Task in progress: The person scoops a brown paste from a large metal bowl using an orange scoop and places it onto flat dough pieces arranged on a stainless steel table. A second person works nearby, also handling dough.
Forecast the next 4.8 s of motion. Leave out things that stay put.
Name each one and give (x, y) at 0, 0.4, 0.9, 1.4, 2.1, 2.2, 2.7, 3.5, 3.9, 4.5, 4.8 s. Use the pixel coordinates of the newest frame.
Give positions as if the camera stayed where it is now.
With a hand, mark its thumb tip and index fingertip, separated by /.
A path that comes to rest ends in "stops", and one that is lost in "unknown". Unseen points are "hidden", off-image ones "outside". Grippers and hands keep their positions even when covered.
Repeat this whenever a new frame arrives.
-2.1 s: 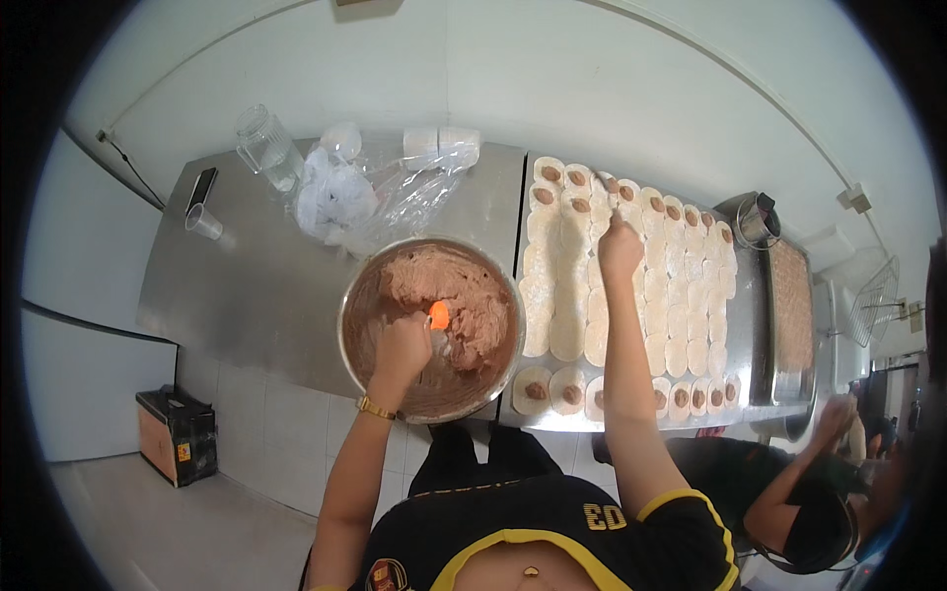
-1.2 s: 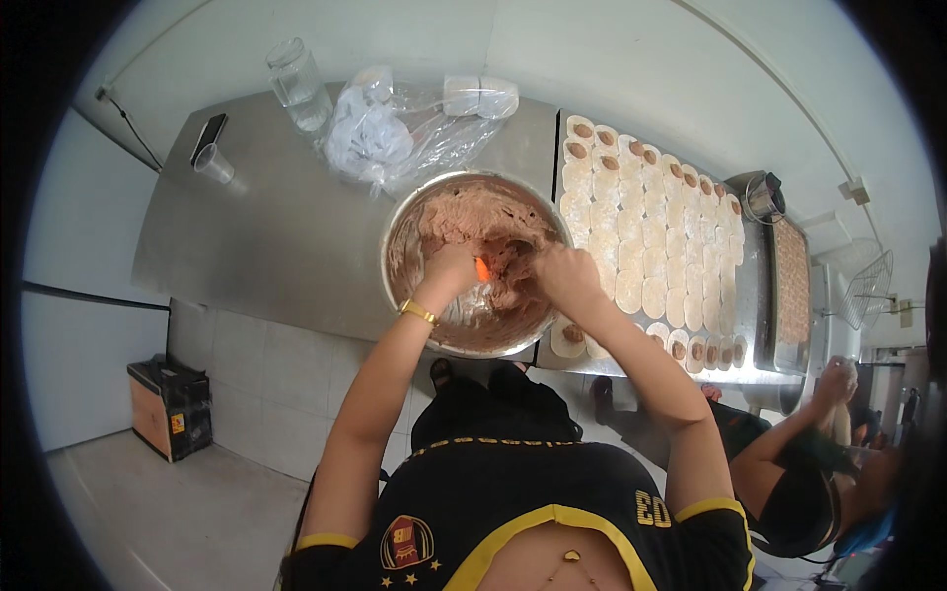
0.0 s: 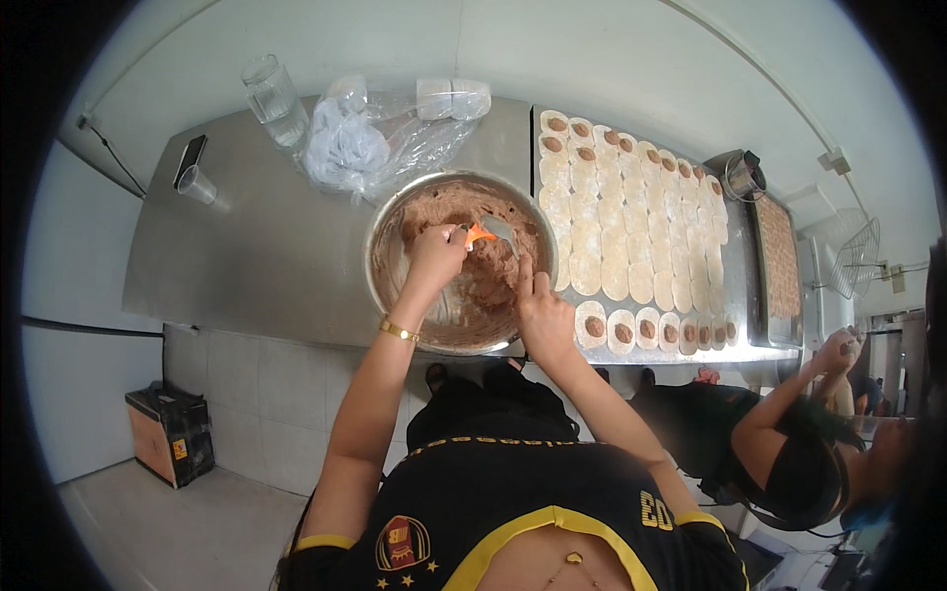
orange plastic scoop: (476, 233) (480, 234) (473, 229) (483, 233) (477, 216) (479, 214) (493, 212) (468, 250) (490, 251) (480, 290) (489, 291)
metal spoon: (511, 241) (511, 239) (509, 234) (508, 232) (513, 224) (510, 221) (526, 224) (638, 154) (531, 200) (509, 267) (500, 287)
left hand: (462, 231)/(465, 249) (462, 235)/(463, 252) (455, 232)/(459, 247) (469, 239)/(462, 245) (461, 226)/(456, 235) (464, 225)/(458, 232) (479, 230)/(470, 230) (459, 262)/(453, 259) (467, 253)/(460, 257) (469, 285)/(460, 286) (476, 281)/(466, 285)
right hand: (533, 296)/(532, 255) (535, 292)/(533, 248) (529, 293)/(526, 247) (528, 281)/(523, 247) (538, 275)/(535, 236) (531, 277)/(529, 239) (551, 254)/(547, 242) (644, 180)/(645, 170) (582, 213)/(563, 202) (525, 284)/(529, 290) (515, 308)/(518, 314)

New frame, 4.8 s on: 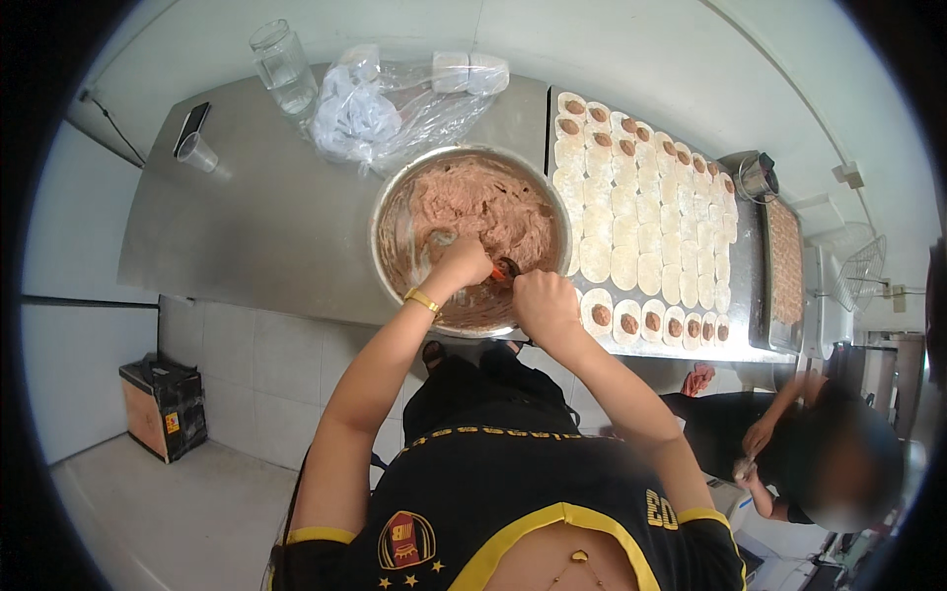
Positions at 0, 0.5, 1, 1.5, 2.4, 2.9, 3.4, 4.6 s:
orange plastic scoop: (497, 272) (492, 245) (489, 245) (492, 248) (486, 218) (477, 218) (477, 209) (484, 218)
metal spoon: (511, 269) (516, 244) (515, 249) (511, 256) (520, 224) (508, 224) (530, 239) (533, 223)
left hand: (485, 261)/(474, 264) (478, 241)/(468, 237) (475, 242)/(466, 243) (479, 244)/(468, 247) (464, 217)/(468, 235) (461, 215)/(463, 233) (450, 218)/(450, 236) (462, 228)/(456, 234)
right hand: (525, 291)/(527, 298) (537, 265)/(540, 265) (542, 275)/(546, 274) (532, 280)/(535, 278) (544, 283)/(543, 238) (536, 283)/(535, 234) (549, 258)/(543, 232) (557, 272)/(557, 253)

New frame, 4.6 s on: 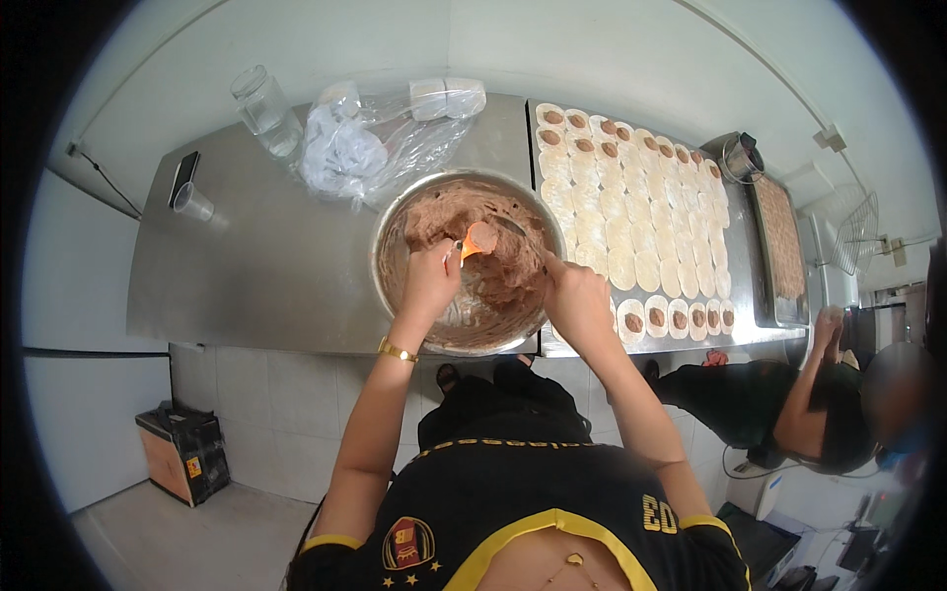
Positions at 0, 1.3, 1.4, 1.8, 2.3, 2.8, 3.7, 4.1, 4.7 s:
orange plastic scoop: (476, 239) (497, 229) (499, 227) (504, 228) (480, 246) (470, 257) (494, 297) (494, 277) (472, 234)
metal spoon: (524, 238) (535, 234) (535, 231) (562, 221) (696, 139) (679, 126) (508, 287) (516, 272) (504, 236)
left hand: (456, 251)/(452, 258) (485, 245)/(477, 247) (487, 244)/(479, 247) (487, 242)/(479, 244) (466, 262)/(461, 261) (454, 269)/(450, 269) (479, 298)/(476, 297) (479, 269)/(472, 272) (449, 234)/(456, 254)
right hand: (553, 282)/(551, 264) (562, 269)/(560, 256) (563, 266)/(563, 258) (590, 241)/(578, 244) (694, 168)/(695, 155) (667, 159)/(661, 148) (522, 306)/(527, 310) (540, 278)/(545, 282) (547, 290)/(533, 244)

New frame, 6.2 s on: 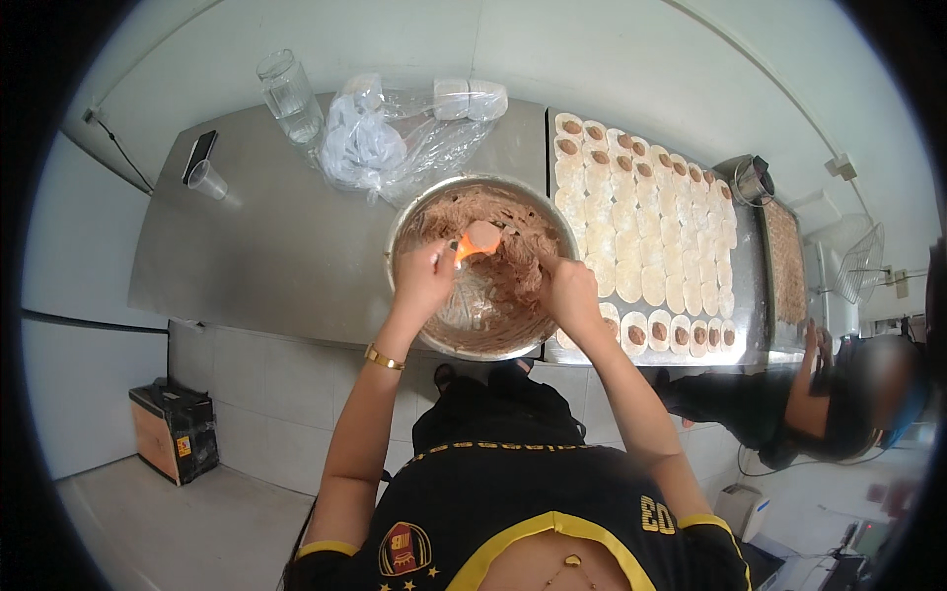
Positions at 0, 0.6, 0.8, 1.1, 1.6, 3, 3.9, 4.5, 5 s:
orange plastic scoop: (476, 239) (479, 242) (480, 237) (487, 251) (471, 234) (479, 259) (432, 249) (437, 234) (459, 219)
metal spoon: (533, 257) (506, 249) (515, 260) (513, 253) (501, 241) (690, 180) (481, 209) (458, 237) (491, 223)
left hand: (454, 252)/(451, 264) (459, 243)/(460, 259) (456, 247)/(457, 261) (467, 257)/(462, 262) (455, 245)/(450, 251) (467, 272)/(460, 273) (427, 252)/(422, 257) (430, 232)/(423, 242) (441, 221)/(444, 236)
right hand: (549, 276)/(536, 257) (530, 309)/(529, 265) (537, 289)/(533, 260) (533, 279)/(526, 267) (526, 293)/(520, 260) (691, 202)/(692, 197) (512, 229)/(516, 228) (484, 260)/(485, 252) (522, 273)/(516, 235)

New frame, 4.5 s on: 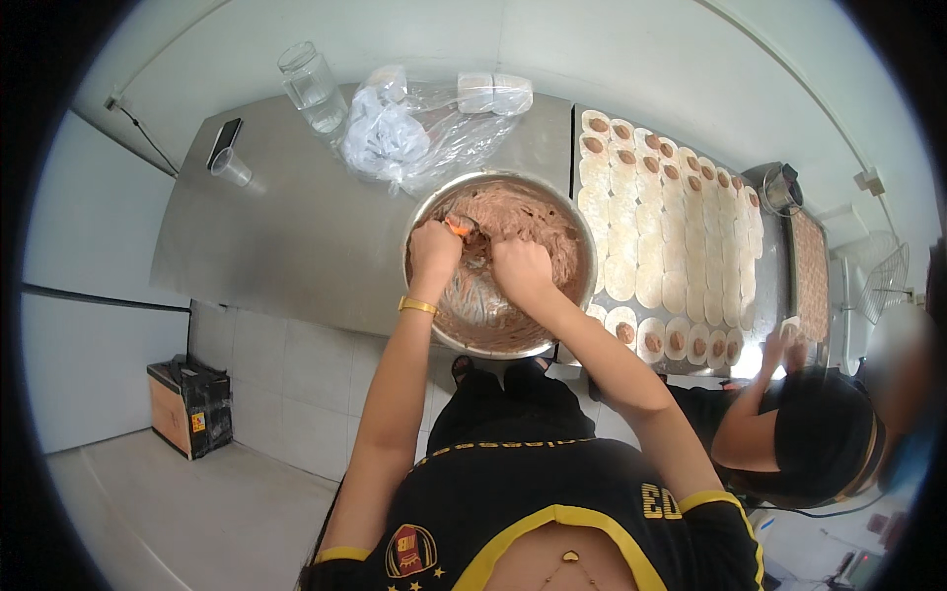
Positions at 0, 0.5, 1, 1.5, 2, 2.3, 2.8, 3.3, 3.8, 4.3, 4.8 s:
orange plastic scoop: (457, 228) (478, 214) (500, 224) (496, 221) (498, 226) (493, 230) (493, 214) (494, 215) (518, 220) (488, 228) (479, 238)
metal spoon: (478, 232) (510, 220) (531, 230) (546, 232) (534, 230) (523, 238) (554, 232) (529, 228) (559, 242) (774, 183) (762, 167)
left hand: (450, 225)/(443, 235) (460, 215)/(463, 230) (477, 220)/(473, 242) (471, 225)/(472, 242) (480, 228)/(477, 236) (474, 228)/(478, 244) (467, 224)/(463, 237) (473, 227)/(467, 231) (501, 238)/(492, 238) (473, 241)/(469, 244) (466, 244)/(463, 249)
right hand: (503, 256)/(504, 248) (539, 272)/(535, 233) (556, 284)/(554, 239) (564, 271)/(557, 242) (557, 288)/(554, 247) (550, 294)/(547, 247) (572, 271)/(563, 237) (567, 282)/(555, 243) (590, 262)/(580, 266) (769, 210)/(770, 202) (749, 191)/(746, 182)

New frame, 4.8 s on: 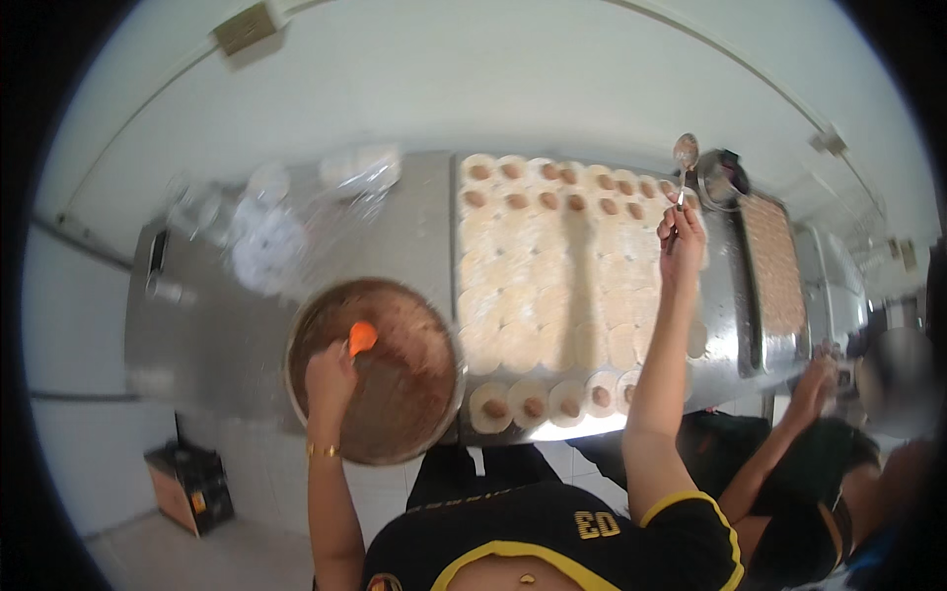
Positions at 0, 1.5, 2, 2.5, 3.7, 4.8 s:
orange plastic scoop: (360, 338) (368, 326) (355, 318) (360, 324) (367, 349) (344, 330)
metal spoon: (682, 176) (382, 343) (383, 322) (387, 327) (401, 348) (384, 330)
left hand: (346, 349)/(346, 352) (350, 324)/(352, 332) (336, 325)/(346, 336) (338, 329)/(345, 344) (352, 357)/(349, 357) (329, 340)/(328, 347)
right hand: (669, 209)/(665, 199) (406, 366)/(405, 348) (418, 366)/(403, 331) (423, 374)/(405, 336) (413, 370)/(415, 363) (418, 378)/(407, 348)

